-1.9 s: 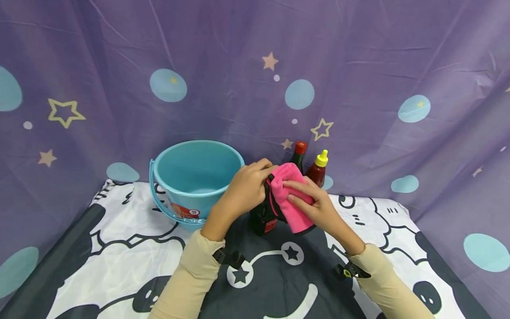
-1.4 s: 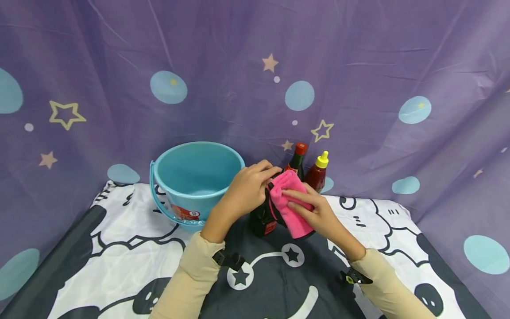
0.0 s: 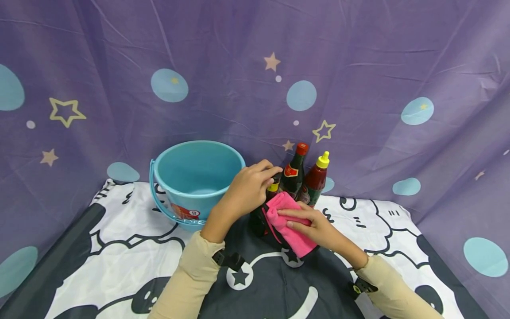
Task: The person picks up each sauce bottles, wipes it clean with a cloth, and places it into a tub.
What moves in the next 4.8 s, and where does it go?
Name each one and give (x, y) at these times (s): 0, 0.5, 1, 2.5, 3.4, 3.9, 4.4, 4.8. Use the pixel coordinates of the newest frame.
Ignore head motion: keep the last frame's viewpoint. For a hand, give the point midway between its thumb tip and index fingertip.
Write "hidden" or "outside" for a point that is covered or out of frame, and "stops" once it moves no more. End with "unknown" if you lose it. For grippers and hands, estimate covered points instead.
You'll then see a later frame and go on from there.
pink cloth with black trim: (290, 224) (290, 228) (291, 232) (303, 238) (304, 199) (299, 198) (293, 212) (292, 217)
right hand: (277, 220) (277, 222) (277, 228) (285, 237) (293, 194) (285, 192) (278, 208) (277, 214)

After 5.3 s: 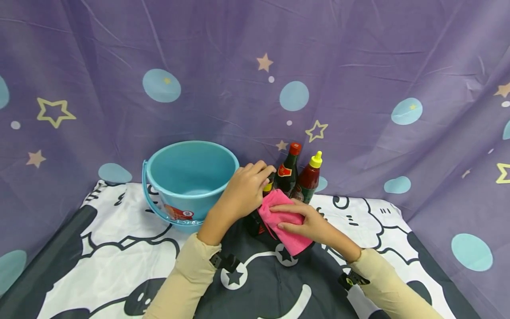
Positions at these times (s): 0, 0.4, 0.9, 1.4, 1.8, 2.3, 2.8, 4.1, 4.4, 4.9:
pink cloth with black trim: (284, 222) (285, 225) (287, 230) (288, 235) (289, 238) (293, 238) (303, 210) (287, 198) (287, 200) (286, 212)
right hand: (270, 219) (270, 221) (270, 228) (271, 236) (272, 239) (276, 238) (285, 211) (273, 194) (273, 196) (272, 208)

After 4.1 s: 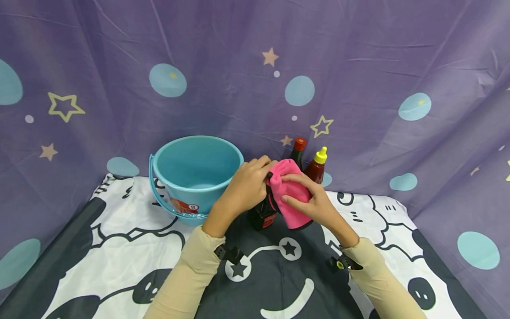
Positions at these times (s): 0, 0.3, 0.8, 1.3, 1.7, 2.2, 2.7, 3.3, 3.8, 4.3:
pink cloth with black trim: (291, 193) (291, 195) (290, 207) (291, 215) (292, 216) (295, 224) (296, 231) (302, 229) (311, 210) (316, 194)
right hand: (277, 189) (277, 191) (276, 203) (276, 212) (276, 214) (278, 224) (278, 230) (283, 228) (293, 209) (299, 191)

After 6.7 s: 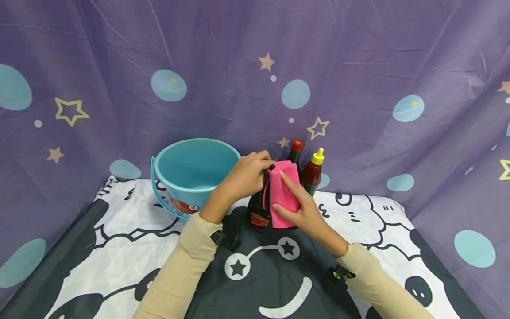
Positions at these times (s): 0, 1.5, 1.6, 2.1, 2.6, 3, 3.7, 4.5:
pink cloth with black trim: (283, 194) (279, 211) (279, 211) (279, 215) (283, 222) (288, 224) (294, 226) (299, 184)
right hand: (272, 191) (268, 210) (268, 209) (267, 212) (272, 218) (275, 221) (281, 224) (293, 178)

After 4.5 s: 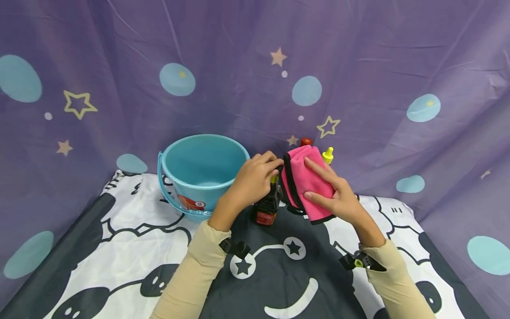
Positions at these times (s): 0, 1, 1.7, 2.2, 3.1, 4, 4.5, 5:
pink cloth with black trim: (308, 183) (296, 190) (296, 190) (293, 191) (293, 200) (293, 205) (294, 207) (294, 209)
right hand: (302, 177) (288, 184) (287, 186) (286, 188) (282, 197) (283, 203) (283, 205) (283, 207)

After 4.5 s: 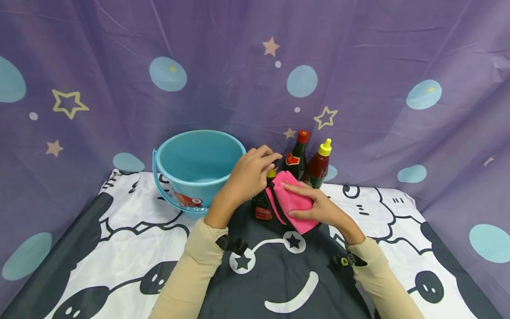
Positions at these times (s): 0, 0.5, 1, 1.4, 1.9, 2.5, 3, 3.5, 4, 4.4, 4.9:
pink cloth with black trim: (292, 202) (292, 204) (294, 205) (300, 202) (311, 177) (297, 176) (289, 184) (289, 186) (289, 193) (289, 198) (291, 201)
right hand: (280, 200) (281, 202) (282, 203) (289, 200) (306, 170) (295, 165) (282, 174) (281, 178) (281, 184) (280, 189) (280, 193)

